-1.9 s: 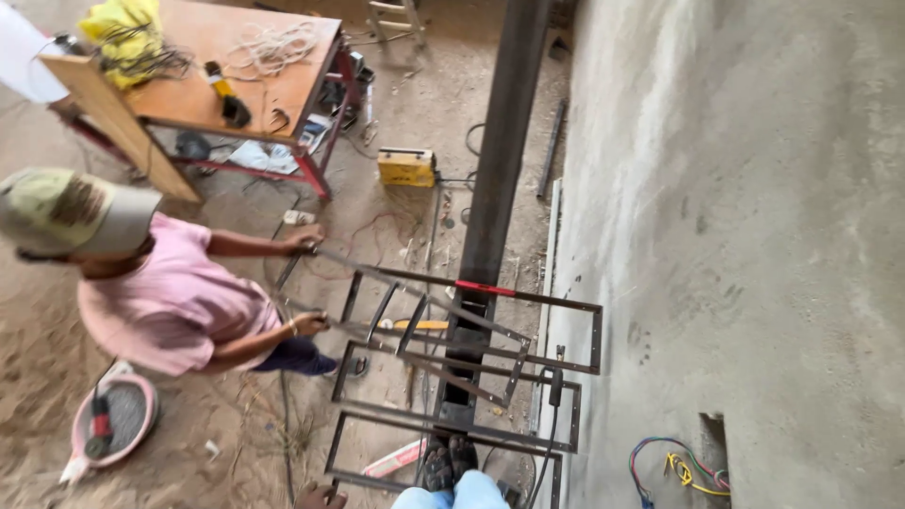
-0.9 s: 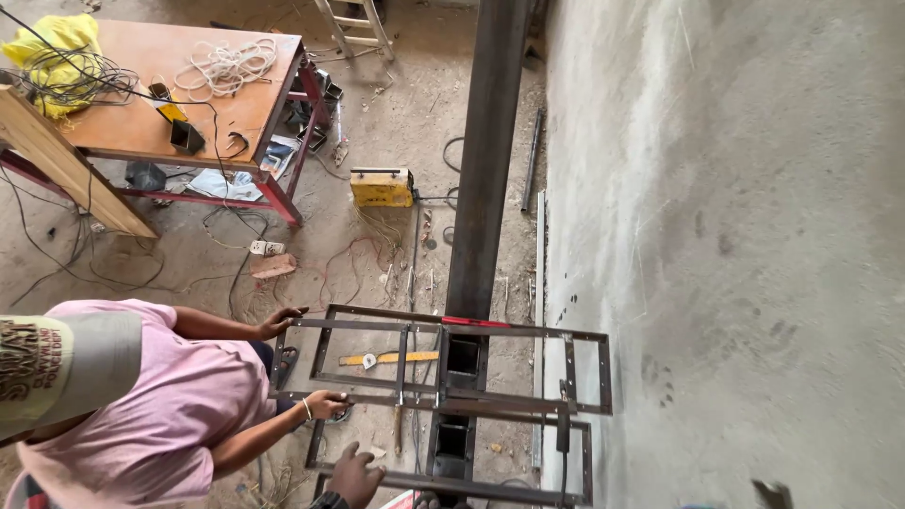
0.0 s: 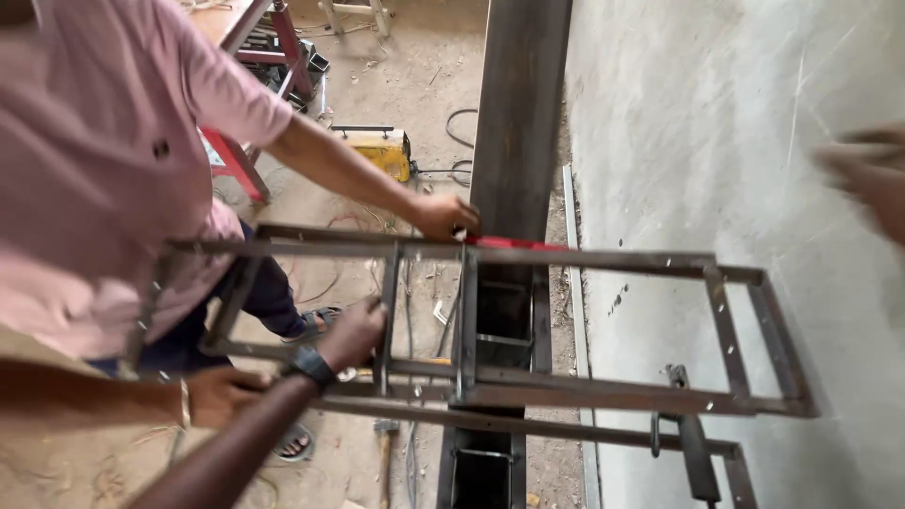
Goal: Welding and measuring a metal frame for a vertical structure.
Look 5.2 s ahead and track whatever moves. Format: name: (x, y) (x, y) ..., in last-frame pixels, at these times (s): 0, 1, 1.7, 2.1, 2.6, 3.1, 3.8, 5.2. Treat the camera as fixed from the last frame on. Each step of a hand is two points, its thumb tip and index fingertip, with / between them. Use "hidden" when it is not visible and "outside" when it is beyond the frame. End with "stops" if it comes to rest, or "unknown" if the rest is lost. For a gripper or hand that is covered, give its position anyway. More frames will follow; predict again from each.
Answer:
rectangular steel frame with two crossbars: (436, 322) (422, 281) (458, 278) (449, 276) (462, 275) (475, 283) (484, 276) (463, 283)
welding electrode holder with cable: (690, 441) (690, 441) (690, 441) (690, 441) (690, 441) (690, 441) (690, 441) (647, 398)
left hand: (385, 307)/(383, 304) (380, 265)/(385, 274) (420, 245)/(426, 259) (432, 237)/(429, 273) (444, 247)/(441, 254) (452, 250)/(443, 276) (421, 341)/(414, 321) (384, 341)/(386, 316)
right hand: (797, 163)/(819, 159) (648, 286)/(667, 271) (701, 297)/(721, 286) (699, 292)/(726, 280) (710, 296)/(735, 285) (719, 299)/(742, 289) (707, 284)/(729, 279) (612, 416)/(650, 398)

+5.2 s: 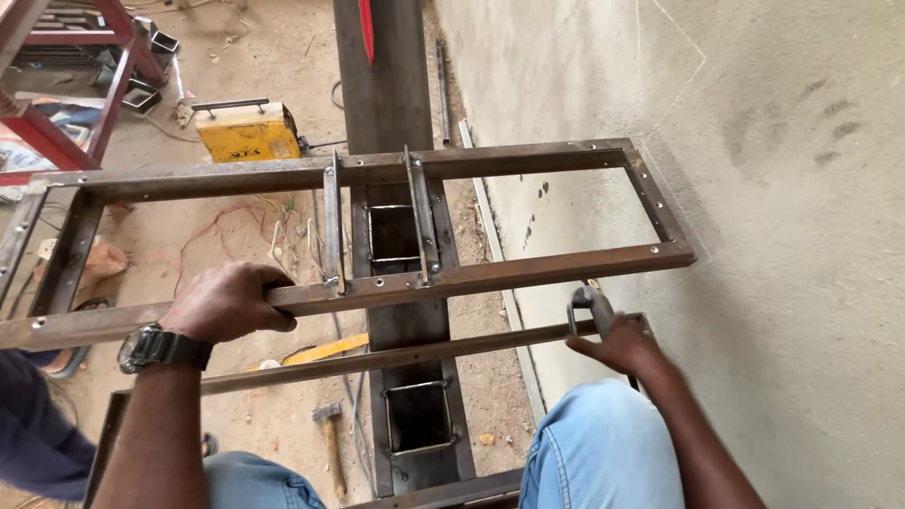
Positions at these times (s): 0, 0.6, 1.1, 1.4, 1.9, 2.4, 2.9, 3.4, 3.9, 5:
short square steel tube piece: hidden hidden hidden hidden outside outside (183, 152) (383, 169) (385, 162) (391, 175)
welding electrode holder with cable: (598, 314) (657, 357) (748, 5) (554, 129) (567, 140) stops
left hand: (289, 324)/(288, 295) (286, 322)/(285, 285) (293, 318)/(297, 281) (299, 324)/(300, 285) (268, 227)/(199, 178) (32, 153)/outside (161, 168)/(156, 138) (271, 140)/(344, 156) (390, 231)/(335, 121) (383, 234)/(354, 152)
right hand: (565, 348)/(597, 321) (651, 393)/(682, 345) (694, 78)/(741, 57) (550, 154)/(582, 131) unknown

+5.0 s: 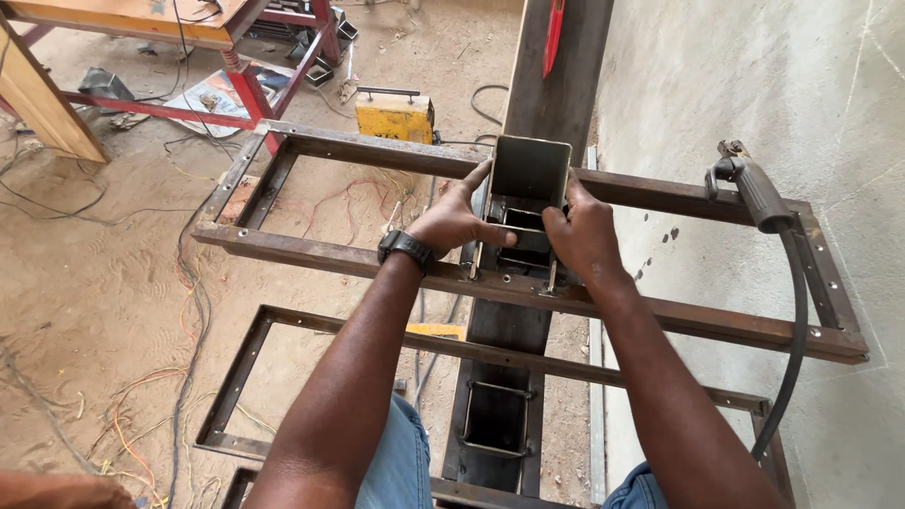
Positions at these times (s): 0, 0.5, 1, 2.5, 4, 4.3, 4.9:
left hand: (511, 244)/(499, 158) (504, 199)/(500, 196) (495, 194)/(495, 190) (499, 192)/(482, 172) (504, 196)/(486, 177) stops
right hand: (551, 208)/(565, 162) (548, 211)/(568, 168) (571, 190)/(576, 191) (575, 186)/(552, 201) (610, 176)/(565, 203) stops

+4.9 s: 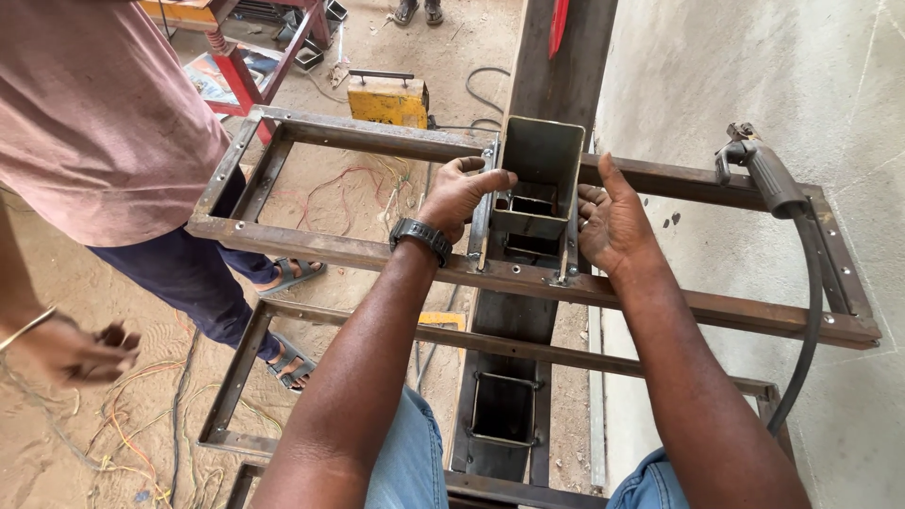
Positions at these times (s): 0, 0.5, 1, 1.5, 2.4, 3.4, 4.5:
short square steel tube piece: (539, 175) (539, 174) (540, 176) (539, 178) (532, 174) (526, 171) (507, 172)
welding electrode holder with cable: (765, 171) (765, 171) (756, 154) (794, 124) (624, 259) (625, 254) (649, 225)
left hand: (510, 179)/(493, 162) (511, 177)/(494, 161) (513, 179)/(500, 164) (510, 183)/(502, 171) (505, 178)/(493, 165) (500, 175)/(496, 168) (480, 173)/(473, 163)
right hand: (608, 155)/(573, 186) (602, 158)/(576, 189) (720, 164)/(798, 154) (747, 163)/(829, 146) (598, 335)/(660, 260) (599, 329)/(656, 250) (587, 302)/(653, 228)

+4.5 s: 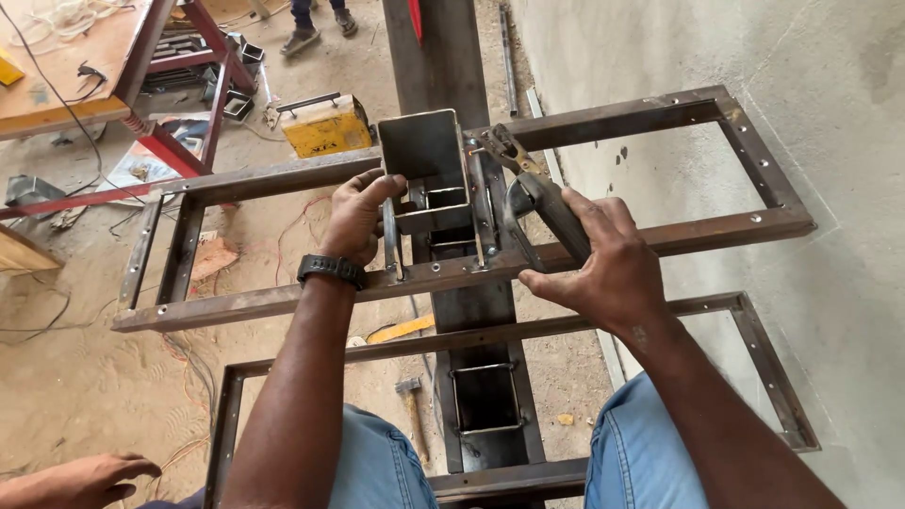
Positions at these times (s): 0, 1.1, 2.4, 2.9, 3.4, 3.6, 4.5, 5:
welding electrode holder with cable: (540, 198) (532, 204) (534, 214) (569, 184) (626, 187) (622, 187) (625, 213) (628, 211)
left hand: (397, 179)/(392, 169) (400, 179)/(394, 171) (402, 178)/(402, 170) (399, 179)/(393, 169) (415, 185)/(414, 177) (420, 184)/(410, 171) (403, 160)/(409, 167) (410, 185)/(413, 185)
right hand: (525, 282)/(570, 191) (522, 288)/(561, 194) (524, 287)/(559, 195) (544, 259)/(599, 173) (605, 235)/(654, 181) (604, 229)/(652, 184) (616, 220)/(660, 206) (613, 220)/(656, 200)

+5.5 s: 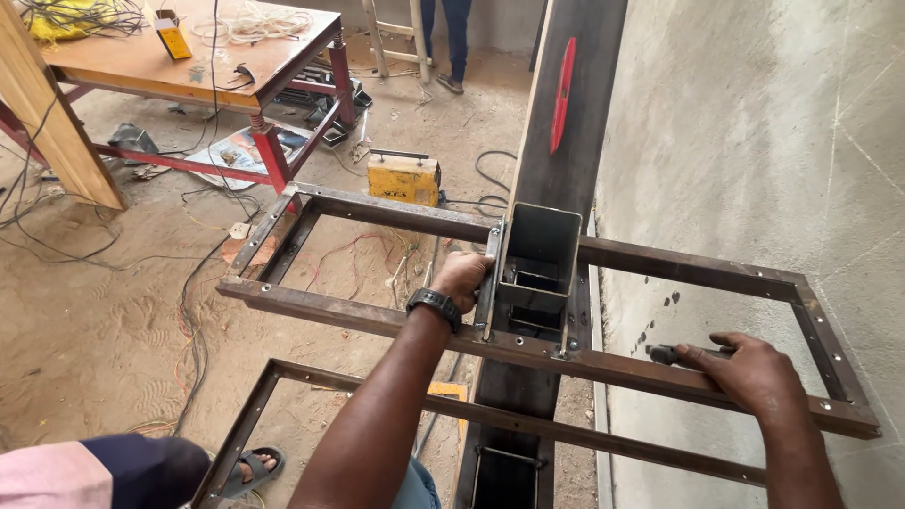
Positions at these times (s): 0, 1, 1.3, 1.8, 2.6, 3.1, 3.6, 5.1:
welding electrode holder with cable: (686, 356) (690, 357) (695, 360) (704, 366) stops
left hand: (497, 251)/(499, 259) (499, 252)/(504, 256) (508, 255)/(515, 261) (498, 251)/(503, 258) (495, 231)/(512, 248) (521, 282)/(521, 273) (523, 287)/(522, 276) (501, 249)/(511, 266)
right hand: (676, 349)/(718, 343) (675, 349)/(717, 339) (615, 301)/(650, 262) (611, 257)/(600, 268) (569, 271)/(556, 286) (553, 291)/(556, 289) (553, 292)/(557, 291) (673, 302)/(716, 288)

